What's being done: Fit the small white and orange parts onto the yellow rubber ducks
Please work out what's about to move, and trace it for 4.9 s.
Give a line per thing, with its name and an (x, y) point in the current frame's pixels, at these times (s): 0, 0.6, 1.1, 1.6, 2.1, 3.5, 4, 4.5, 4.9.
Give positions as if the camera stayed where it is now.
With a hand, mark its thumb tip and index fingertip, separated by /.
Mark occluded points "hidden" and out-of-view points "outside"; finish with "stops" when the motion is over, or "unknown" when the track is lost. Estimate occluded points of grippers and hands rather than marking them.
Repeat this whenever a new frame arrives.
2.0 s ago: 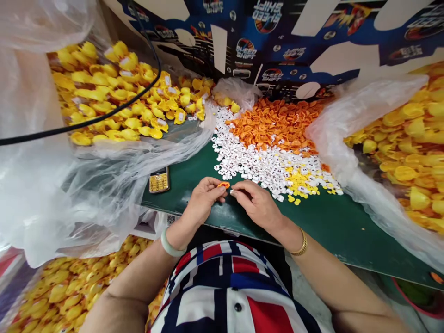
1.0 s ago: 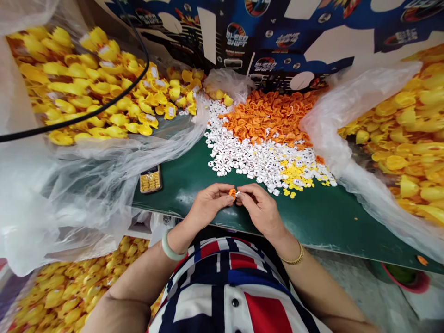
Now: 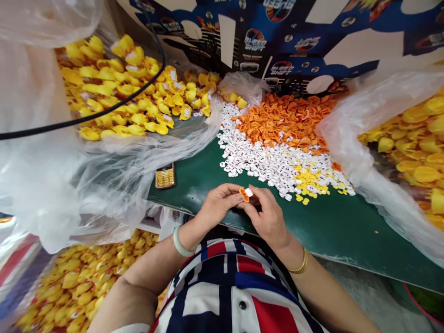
orange duck beak: (243, 195) (242, 191) (255, 180) (257, 197) (262, 197) (261, 200) (263, 204) (258, 184) (268, 185)
white duck eye piece: (248, 192) (245, 187) (259, 175) (257, 190) (263, 192) (263, 195) hidden hidden hidden
yellow duck half with white insert: hidden (165, 127) (218, 162) (243, 197) (246, 201) (249, 204) (250, 209) (244, 192) (251, 191)
left hand: (245, 196)/(244, 193) (166, 134)/(163, 121) (216, 168)/(215, 153) (235, 173)/(247, 176) (249, 183)/(249, 189) (255, 185)/(254, 194) (257, 194)/(261, 193) (250, 182)/(255, 169) (255, 170)/(266, 170)
right hand: (244, 202)/(246, 188) (242, 194)/(242, 186) (257, 182)/(254, 173) (257, 198)/(254, 185) (263, 200)/(262, 193) (259, 203)/(260, 192) (262, 209)/(259, 191) (292, 204)/(288, 198) (293, 202)/(287, 200)

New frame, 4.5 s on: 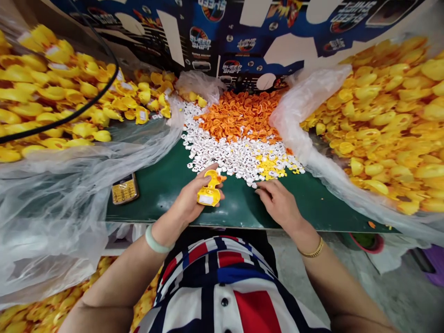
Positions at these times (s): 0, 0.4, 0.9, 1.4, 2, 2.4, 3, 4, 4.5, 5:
orange duck beak: (222, 179) (231, 178) (228, 175) (223, 173) (222, 172) (226, 172) (228, 174) (208, 177) hidden hidden
yellow duck half with white insert: (210, 189) (217, 187) (216, 185) (215, 184) (214, 182) (216, 182) (217, 184) (199, 188) (198, 190) (195, 193)
plain yellow duck half: hidden hidden hidden hidden hidden hidden (333, 149) (227, 202) (209, 185) (201, 188)
small yellow plastic piece: hidden hidden (250, 189) (219, 196) (219, 195) (220, 195) (220, 197) (205, 202) hidden hidden
left hand: (213, 179)/(219, 164) (215, 166)/(228, 164) (216, 167)/(225, 165) (212, 166)/(218, 166) (214, 165)/(219, 165) (217, 165)/(222, 165) (218, 166)/(224, 166) (190, 167)/(205, 172) (188, 164)/(211, 170) (184, 167)/(206, 172)
right hand: (257, 191)/(253, 186) (257, 188)/(253, 187) (252, 189)/(250, 191) (223, 201)/(218, 200) (270, 169)/(263, 165) (334, 149)/(341, 142) (334, 147)/(341, 145) (233, 216)/(217, 201) (207, 202)/(201, 183) (199, 199)/(192, 187)

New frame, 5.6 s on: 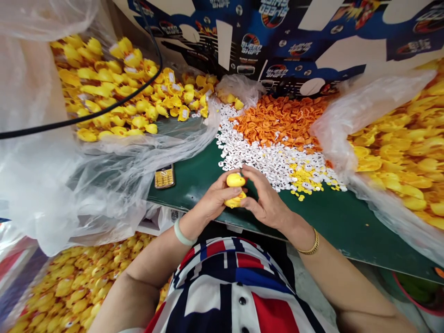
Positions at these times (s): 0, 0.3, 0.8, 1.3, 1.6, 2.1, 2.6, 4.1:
white duck eye piece: hidden (245, 186) (224, 177) (216, 180) hidden hidden hidden hidden
yellow duck half with white insert: (234, 192) (237, 194) (228, 189) (231, 193) (227, 196) (227, 198) (225, 203) hidden
plain yellow duck half: (236, 189) (240, 192) (230, 188) (234, 193) (229, 197) (231, 199) (228, 203) hidden
left hand: (241, 189)/(241, 173) (243, 204)/(243, 178) (233, 194)/(225, 174) (230, 177)/(228, 177) (229, 175)/(227, 181) (222, 176)/(223, 175) (233, 181)/(230, 181) (244, 137)/(250, 136)
right hand: (238, 203)/(239, 173) (237, 203)/(236, 184) (229, 202)/(232, 187) (222, 207)/(233, 181) (215, 207)/(228, 189) (221, 213)/(230, 186) (231, 212)/(228, 199) (273, 196)/(270, 192)

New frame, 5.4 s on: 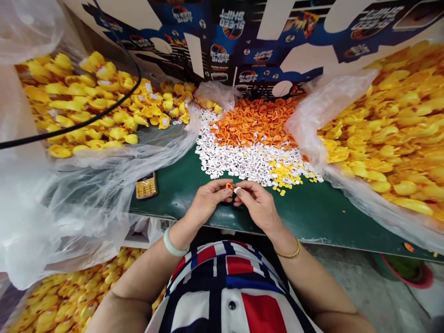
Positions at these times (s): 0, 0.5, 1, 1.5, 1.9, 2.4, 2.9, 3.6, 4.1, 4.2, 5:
orange duck beak: (229, 187) (230, 191) (229, 190) (229, 197) (229, 197) (242, 191) (239, 198) (240, 206) (245, 195) (241, 185) (239, 176)
white duck eye piece: (237, 190) (236, 192) (235, 188) (233, 194) (232, 194) (245, 186) (240, 192) (241, 190) (242, 188) hidden hidden
yellow duck half with white insert: hidden hidden hidden hidden (113, 119) (218, 192) (229, 201) (229, 214) (231, 203) (228, 194) (231, 184)
small yellow plastic piece: hidden hidden hidden hidden hidden hidden hidden hidden hidden (282, 195) (242, 202)
left hand: (233, 190)/(232, 181) (233, 195)/(233, 187) (234, 192)/(232, 187) (134, 141)/(141, 132) (131, 124)/(122, 117) (219, 181)/(223, 184) (232, 193)/(236, 189) (230, 198)/(239, 196) (236, 188)/(243, 182) (233, 181)/(240, 176) (234, 170)/(237, 168)
right hand: (238, 190)/(235, 188) (237, 191)/(234, 190) (234, 198)/(234, 185) (231, 200)/(232, 193) (230, 200)/(231, 192) (245, 196)/(242, 184) (240, 200)/(239, 192) (243, 210)/(236, 195) (267, 203)/(264, 192) (279, 196)/(277, 192) (247, 203)/(241, 201)

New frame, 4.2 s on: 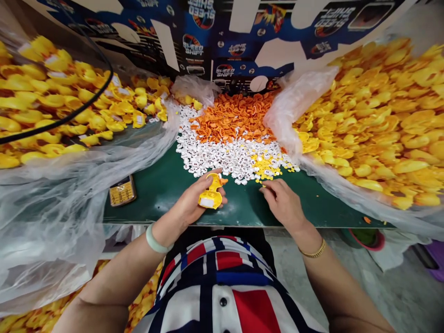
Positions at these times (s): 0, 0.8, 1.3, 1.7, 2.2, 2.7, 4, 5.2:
orange duck beak: (223, 181) (221, 172) (220, 173) (219, 172) (223, 172) (212, 166) (200, 174) hidden
yellow duck half with white insert: (212, 191) (213, 181) (213, 182) (212, 181) (214, 181) (204, 177) (193, 187) (186, 189)
plain yellow duck half: hidden hidden hidden hidden (320, 162) (297, 167) (223, 198) (192, 184)
small yellow plastic piece: (264, 187) (226, 198) (219, 193) (217, 193) (219, 195) (211, 188) (200, 199) hidden
left hand: (215, 178)/(223, 172) (215, 167)/(219, 164) (211, 166)/(216, 167) (212, 166)/(216, 165) (214, 165)/(219, 166) (201, 162)/(207, 161) (187, 172)/(196, 168) (174, 165)/(200, 168)
right hand: (261, 189)/(259, 184) (231, 198)/(225, 197) (221, 203)/(212, 197) (248, 179)/(244, 177) (317, 166)/(321, 156) (294, 170)/(301, 164) (226, 206)/(222, 184) (193, 197)/(184, 184)

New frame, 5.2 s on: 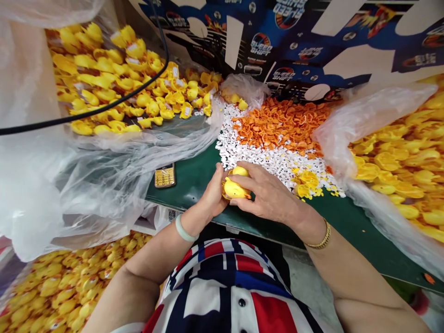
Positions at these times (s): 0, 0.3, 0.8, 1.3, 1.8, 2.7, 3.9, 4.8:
orange duck beak: hidden hidden hidden hidden hidden (264, 194) (232, 176) hidden
white duck eye piece: hidden hidden hidden hidden hidden (259, 190) (225, 182) (208, 216)
yellow duck half with white insert: (227, 187) (226, 188) (227, 189) (227, 189) (235, 193) (250, 200) (236, 196) (203, 232)
plain yellow duck half: (237, 184) (234, 186) (236, 186) (236, 186) (239, 190) (253, 198) (240, 197) (206, 230)
left hand: (220, 161)/(244, 170) (221, 162)/(244, 171) (222, 162)/(245, 174) (223, 162)/(245, 173) (247, 188)/(247, 175) (257, 209)/(257, 181) (244, 178)/(234, 176) (218, 229)/(217, 212)
right hand: (235, 197)/(229, 182) (233, 198)/(227, 186) (236, 198)/(227, 187) (235, 199)/(227, 186) (232, 207)/(236, 170) (251, 203)/(253, 189) (239, 209)/(242, 184) (246, 216)/(238, 204)

